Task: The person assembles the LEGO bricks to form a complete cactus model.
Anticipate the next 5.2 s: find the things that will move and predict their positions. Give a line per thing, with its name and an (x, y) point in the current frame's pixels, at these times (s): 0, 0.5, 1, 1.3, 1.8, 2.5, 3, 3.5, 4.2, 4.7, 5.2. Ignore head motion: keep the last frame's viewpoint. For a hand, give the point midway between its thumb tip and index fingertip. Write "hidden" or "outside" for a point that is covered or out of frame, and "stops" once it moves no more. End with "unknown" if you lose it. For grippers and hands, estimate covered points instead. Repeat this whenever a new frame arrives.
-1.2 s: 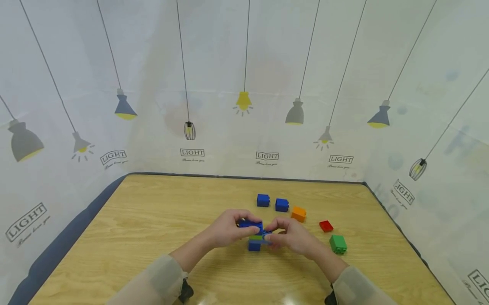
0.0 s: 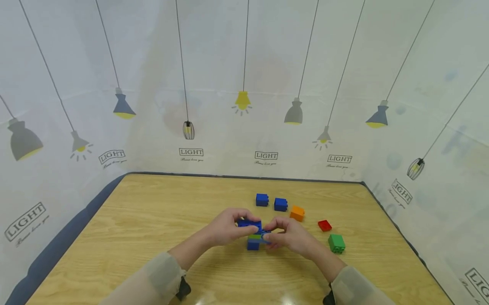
small blue 2x2 brick: (262, 200) (262, 200) (262, 200) (262, 200) (262, 200) (263, 199) (257, 199) (247, 194) (237, 197) (235, 210) (237, 215)
left hand: (259, 222) (260, 222) (251, 204) (248, 199) (255, 196) (262, 194) (257, 196) (250, 191) (240, 194) (240, 205) (242, 210)

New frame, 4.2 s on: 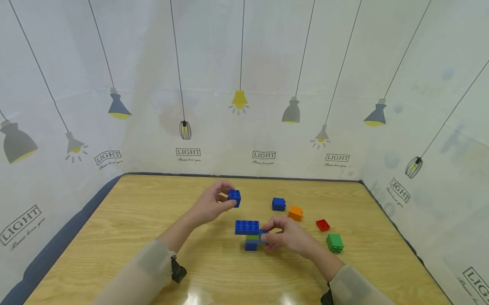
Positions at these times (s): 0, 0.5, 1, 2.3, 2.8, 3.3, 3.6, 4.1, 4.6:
small blue 2x2 brick: (234, 198) (231, 211) (234, 216) stops
left hand: (237, 194) (237, 205) (239, 211) stops

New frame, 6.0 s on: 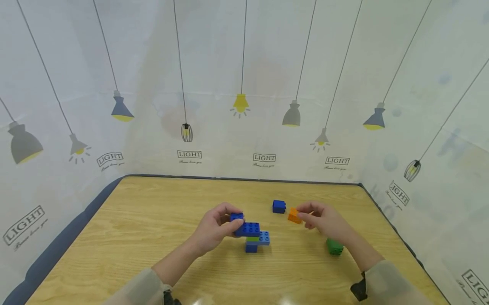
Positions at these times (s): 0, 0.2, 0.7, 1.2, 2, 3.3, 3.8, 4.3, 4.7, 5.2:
flat red square brick: (323, 228) (323, 228) (323, 228) (323, 227) (322, 225) (299, 219) (291, 223) (281, 228) (274, 231) (270, 233)
right hand: (295, 211) (309, 207) (322, 214) (320, 223) (319, 223) (295, 215) (286, 220) (278, 224) (271, 226) (267, 229)

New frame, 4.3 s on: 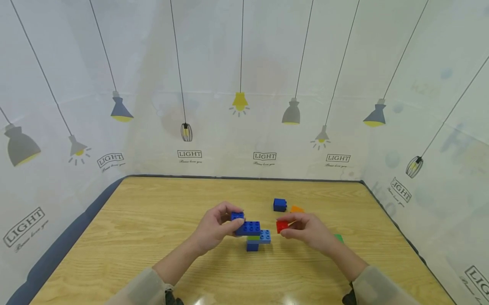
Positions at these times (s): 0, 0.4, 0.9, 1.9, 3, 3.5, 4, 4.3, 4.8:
long blue 2x4 brick: (248, 228) (248, 228) (248, 228) (248, 228) (248, 228) (248, 228) (247, 226) (244, 204) (244, 204)
small blue 2x2 brick: (238, 219) (237, 219) (237, 219) (237, 219) (238, 219) (238, 219) (227, 223) (226, 217) (232, 226)
flat red square brick: (282, 226) (275, 230) (270, 232) stops
right hand: (278, 222) (272, 224) (268, 227) (266, 228) stops

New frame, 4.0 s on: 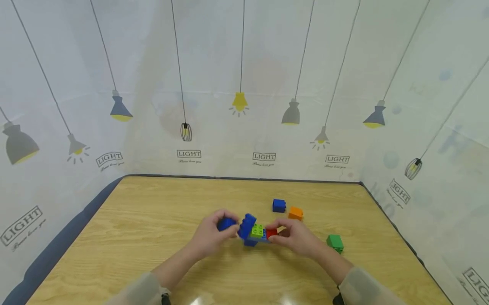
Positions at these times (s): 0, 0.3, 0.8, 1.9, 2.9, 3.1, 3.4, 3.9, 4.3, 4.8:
long blue 2x4 brick: (246, 226) (244, 205) (244, 205) (244, 205) (241, 205) (239, 206) (238, 199) (236, 205) (243, 217) (249, 222)
left hand: (240, 216) (239, 214) (240, 222) (231, 207) (244, 204) (243, 205) (244, 198) (242, 201) (249, 211) (256, 215)

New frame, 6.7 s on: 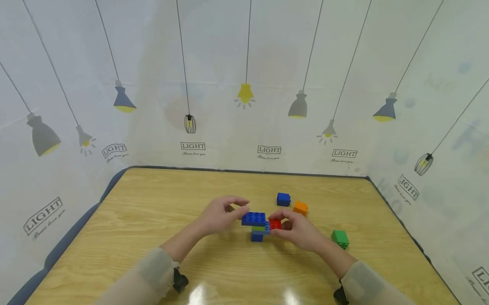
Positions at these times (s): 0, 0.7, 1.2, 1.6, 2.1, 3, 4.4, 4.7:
small blue 2x2 brick: (222, 218) (222, 218) (222, 218) (222, 217) (231, 206) (241, 210) stops
left hand: (250, 204) (226, 202) (227, 213) (227, 211) (235, 201) (246, 207) stops

